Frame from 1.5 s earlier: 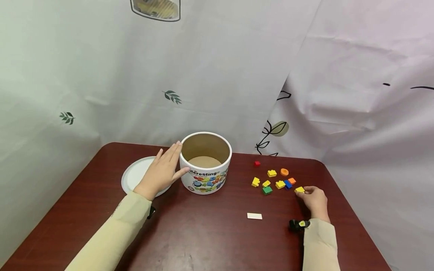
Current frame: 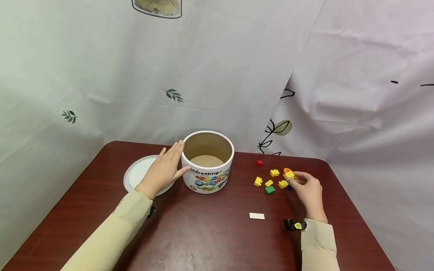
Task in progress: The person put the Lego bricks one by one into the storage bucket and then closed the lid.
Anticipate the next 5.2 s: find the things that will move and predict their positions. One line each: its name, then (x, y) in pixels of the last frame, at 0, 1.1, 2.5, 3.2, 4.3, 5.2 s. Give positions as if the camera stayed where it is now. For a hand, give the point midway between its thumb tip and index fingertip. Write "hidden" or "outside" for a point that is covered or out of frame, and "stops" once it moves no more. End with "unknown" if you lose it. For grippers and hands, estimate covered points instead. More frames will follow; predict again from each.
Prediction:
yellow Lego brick: (290, 175) (249, 156) (211, 145) (212, 166) stops
right hand: (290, 176) (248, 157) (208, 147) (209, 143) (242, 182) (251, 219)

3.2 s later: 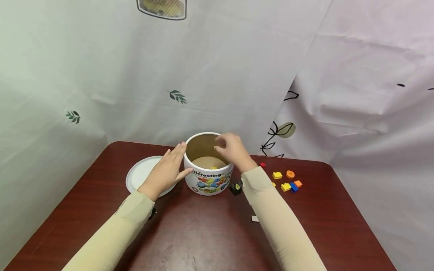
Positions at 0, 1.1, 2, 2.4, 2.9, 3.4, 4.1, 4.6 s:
flat white Lego piece: (256, 218) (256, 218) (257, 218) (257, 218) (256, 218) (250, 204) (233, 181) (225, 156)
right hand: (212, 144) (245, 184) (254, 222) (254, 224) (253, 222) (246, 209) (229, 183) (221, 158)

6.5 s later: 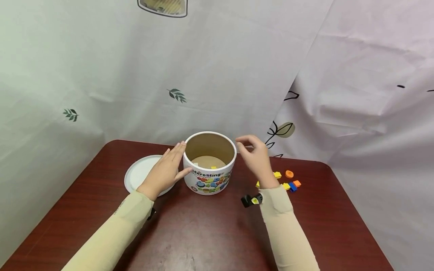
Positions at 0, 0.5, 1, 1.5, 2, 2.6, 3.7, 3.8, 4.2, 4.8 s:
square orange Lego brick: (297, 184) (297, 184) (297, 184) (297, 184) (296, 183) (296, 183) (289, 168) (287, 167) (273, 161) (247, 155)
right hand: (234, 142) (273, 155) (300, 166) (303, 180) (298, 184) (299, 185) (291, 167) (289, 167) (272, 161) (245, 156)

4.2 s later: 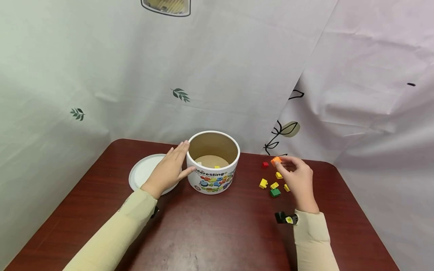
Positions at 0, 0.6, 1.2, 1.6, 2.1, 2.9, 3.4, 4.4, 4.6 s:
square orange Lego brick: (276, 161) (250, 155) (230, 146) (219, 143) (199, 161) stops
right hand: (276, 161) (248, 155) (228, 146) (215, 144) (214, 141) (254, 144) (286, 157) (298, 187) (297, 188)

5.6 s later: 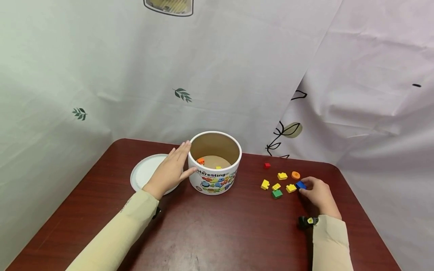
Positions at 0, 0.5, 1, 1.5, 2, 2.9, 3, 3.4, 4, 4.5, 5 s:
blue Lego brick: (301, 185) (298, 176) (288, 169) (275, 163) (257, 158) (228, 147) (225, 146) (218, 149) (212, 164) stops
right hand: (301, 188) (297, 179) (288, 171) (274, 165) (255, 161) (224, 148) (222, 148) (213, 150) (220, 145) (249, 142) (281, 148)

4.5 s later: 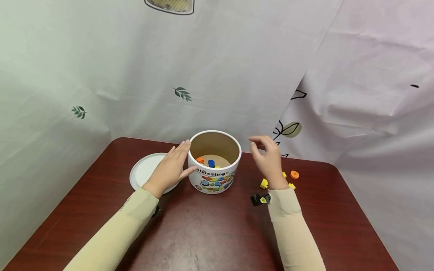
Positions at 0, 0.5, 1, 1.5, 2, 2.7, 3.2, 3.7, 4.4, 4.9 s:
round orange Lego piece: (294, 175) (294, 175) (294, 175) (294, 174) (294, 174) (295, 173) (292, 169) (283, 161) (270, 152) (259, 147)
right hand: (249, 141) (280, 147) (294, 160) (293, 171) (294, 176) (294, 175) (291, 171) (282, 164) (267, 154) (255, 149)

